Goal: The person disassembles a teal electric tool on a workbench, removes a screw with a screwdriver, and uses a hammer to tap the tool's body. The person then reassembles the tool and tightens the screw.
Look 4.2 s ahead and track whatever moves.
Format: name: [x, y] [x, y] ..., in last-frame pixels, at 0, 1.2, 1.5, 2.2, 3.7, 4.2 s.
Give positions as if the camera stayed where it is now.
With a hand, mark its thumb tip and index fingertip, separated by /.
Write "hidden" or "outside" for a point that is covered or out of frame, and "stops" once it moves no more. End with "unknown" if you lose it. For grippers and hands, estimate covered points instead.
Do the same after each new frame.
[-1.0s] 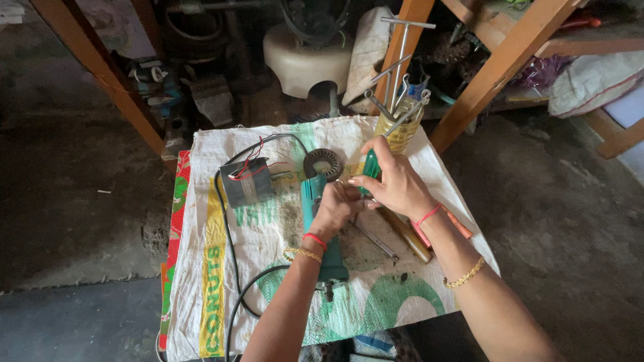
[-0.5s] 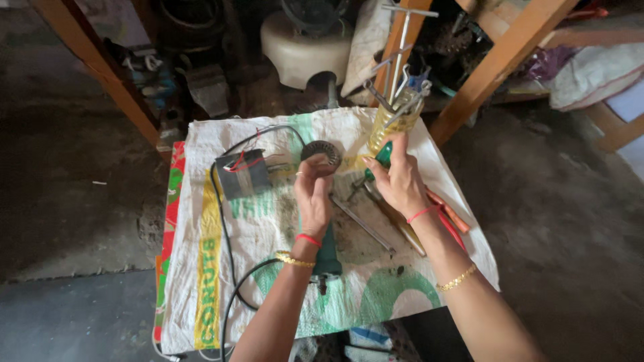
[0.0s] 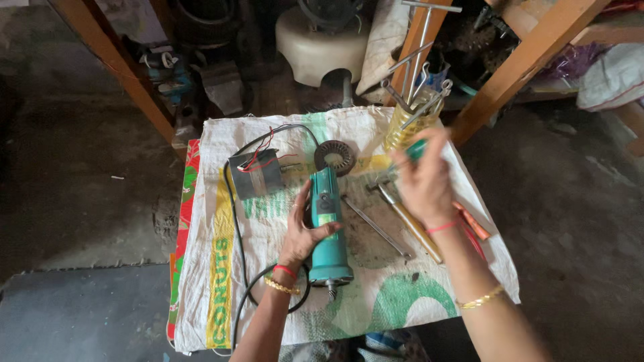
green-handled screwdriver: [404, 159] [338, 156] [341, 156] [329, 165] stops
left hand: [339, 228]/[309, 178] [340, 227]/[311, 183] [341, 225]/[311, 184] [342, 225]/[311, 185] [353, 165]/[344, 168] [353, 163]/[344, 154]
right hand: [402, 144]/[418, 139] [327, 147]/[345, 118] [333, 147]/[351, 117] [326, 155]/[338, 145] [326, 149]/[346, 139] [325, 145]/[346, 137]

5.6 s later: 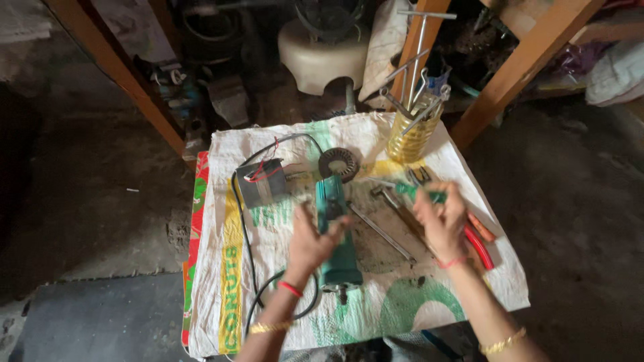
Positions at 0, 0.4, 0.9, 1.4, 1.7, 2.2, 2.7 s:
teal corded electric tool: [337, 233] [339, 238] [301, 207] [283, 240] [285, 234] [305, 222] [306, 227]
green-handled screwdriver: [411, 190] [392, 220] [388, 214] stops
left hand: [344, 224]/[306, 204] [355, 230]/[321, 221] [306, 210]/[295, 194] [259, 235]/[276, 221] [259, 232]/[281, 217] [320, 244]/[315, 244] [323, 229]/[318, 204]
right hand: [422, 191]/[426, 191] [395, 227]/[405, 218] [395, 227]/[401, 224] [392, 226]/[400, 223] [385, 230]/[397, 218] [341, 249]/[349, 198] [349, 255]/[367, 192]

